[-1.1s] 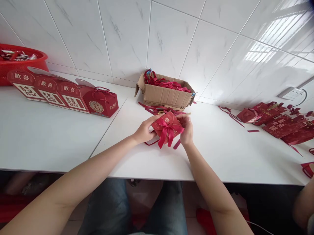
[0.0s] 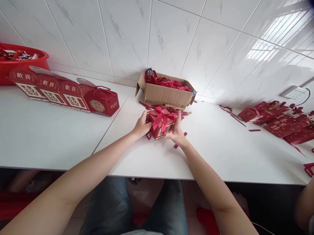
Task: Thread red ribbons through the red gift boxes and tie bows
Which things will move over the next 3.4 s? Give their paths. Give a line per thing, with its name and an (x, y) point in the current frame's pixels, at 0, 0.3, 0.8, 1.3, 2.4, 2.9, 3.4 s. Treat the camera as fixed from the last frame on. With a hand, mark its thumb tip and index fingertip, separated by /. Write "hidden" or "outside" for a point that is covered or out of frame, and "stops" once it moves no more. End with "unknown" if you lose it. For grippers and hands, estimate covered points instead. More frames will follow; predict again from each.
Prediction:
red gift box with bow: (162, 123) (169, 117) (205, 118) (209, 111) stops
red gift box with cord handles: (104, 102) (104, 102) (104, 102) (104, 102) (112, 98) (163, 128) (162, 126)
left hand: (156, 123)/(154, 113) (156, 122)/(153, 110) (156, 123)/(152, 112) (155, 123)/(152, 112) (118, 102)/(100, 94) (155, 140)/(159, 116) (25, 85)/(15, 92)
right hand: (165, 131)/(173, 111) (166, 124)/(191, 107) (204, 117)/(214, 118) (191, 122)/(192, 121) (189, 123)/(190, 122) (184, 121)/(185, 119) (184, 120)/(185, 119)

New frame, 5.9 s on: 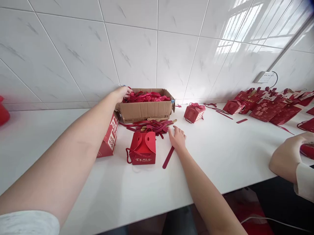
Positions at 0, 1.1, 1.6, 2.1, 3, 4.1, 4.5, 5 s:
red satin ribbon: hidden (132, 119) (174, 131) (199, 139) (170, 141) (162, 141) (160, 139) (161, 143)
left hand: (138, 89)/(139, 90) (108, 127)/(119, 118) unknown
right hand: (169, 128)/(172, 126) (167, 107)/(163, 113) unknown

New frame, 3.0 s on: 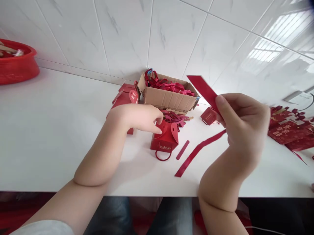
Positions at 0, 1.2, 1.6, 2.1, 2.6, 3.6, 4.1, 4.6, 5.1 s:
red satin ribbon: (218, 136) (203, 134) (200, 131) (193, 135) (191, 137) (192, 139) (188, 142) (184, 140) (182, 142)
left hand: (162, 134)/(156, 130) (157, 133)/(154, 129) (160, 133)/(157, 129) (162, 132)/(161, 128) (166, 131)/(168, 129) (171, 131)/(171, 132) (174, 129)/(174, 129) (172, 120)/(173, 122) (177, 108)/(174, 109)
right hand: (220, 99)/(214, 103) (210, 109)/(205, 107) (204, 121)/(202, 119) (193, 129)/(193, 134) (187, 130)/(188, 135) (182, 133)/(178, 133) (182, 130)/(179, 131) (177, 127)/(173, 126) (180, 112)/(177, 118)

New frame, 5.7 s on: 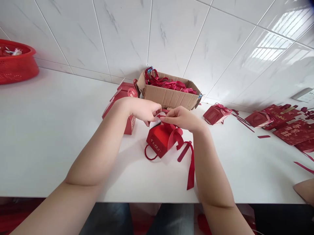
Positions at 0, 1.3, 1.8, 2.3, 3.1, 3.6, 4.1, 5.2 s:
red gift box with cord handles: (161, 139) (161, 138) (168, 133) (173, 131) (173, 128) (171, 129) (174, 128) (181, 117)
red satin ribbon: (183, 143) (179, 143) (185, 140) (184, 138) (183, 136) (175, 120) (174, 118) (191, 104)
left hand: (156, 123)/(157, 120) (161, 107)/(164, 108) (171, 106)/(170, 108) (170, 103)/(169, 104) (168, 95)/(167, 97) (171, 82)/(169, 85) (175, 138)/(159, 131) (170, 95)/(170, 92)
right hand: (159, 119)/(174, 126) (163, 113)/(169, 117) (169, 112)/(168, 117) (170, 112)/(170, 116) (168, 113)/(167, 114) (171, 106)/(171, 116) (185, 91)/(180, 97) (211, 82)/(200, 91)

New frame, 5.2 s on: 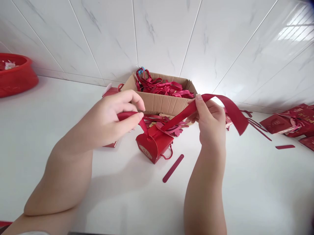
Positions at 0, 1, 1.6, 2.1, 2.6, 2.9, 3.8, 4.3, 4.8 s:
red gift box with cord handles: (154, 144) (134, 181) (124, 202) (120, 204) (124, 207) (122, 211) (124, 226) (118, 218) (109, 227)
red satin ribbon: (169, 125) (147, 164) (146, 170) (140, 175) (144, 173) (141, 176) (137, 176) (133, 170) (128, 180)
left hand: (139, 116)/(139, 112) (125, 102)/(125, 98) (118, 91)/(116, 90) (90, 69)/(85, 68) unknown
right hand: (199, 94)/(188, 104) (193, 102)/(178, 118) (173, 103)/(168, 102) (184, 92)/(175, 102) (156, 105)/(158, 106) unknown

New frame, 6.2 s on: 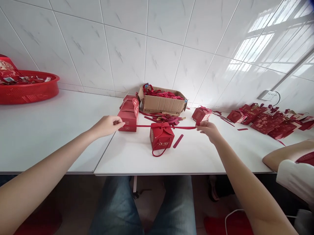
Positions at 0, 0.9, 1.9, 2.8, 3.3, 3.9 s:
red gift box with cord handles: (161, 136) (157, 135) (153, 133) stops
red satin ribbon: (163, 127) (157, 124) stops
left hand: (126, 124)/(121, 128) (155, 126)/(153, 123) (151, 125)/(148, 126) (150, 122)/(144, 128) stops
right hand: (193, 126)/(198, 127) (160, 126)/(159, 125) (159, 128)/(165, 127) (163, 125)/(167, 131) stops

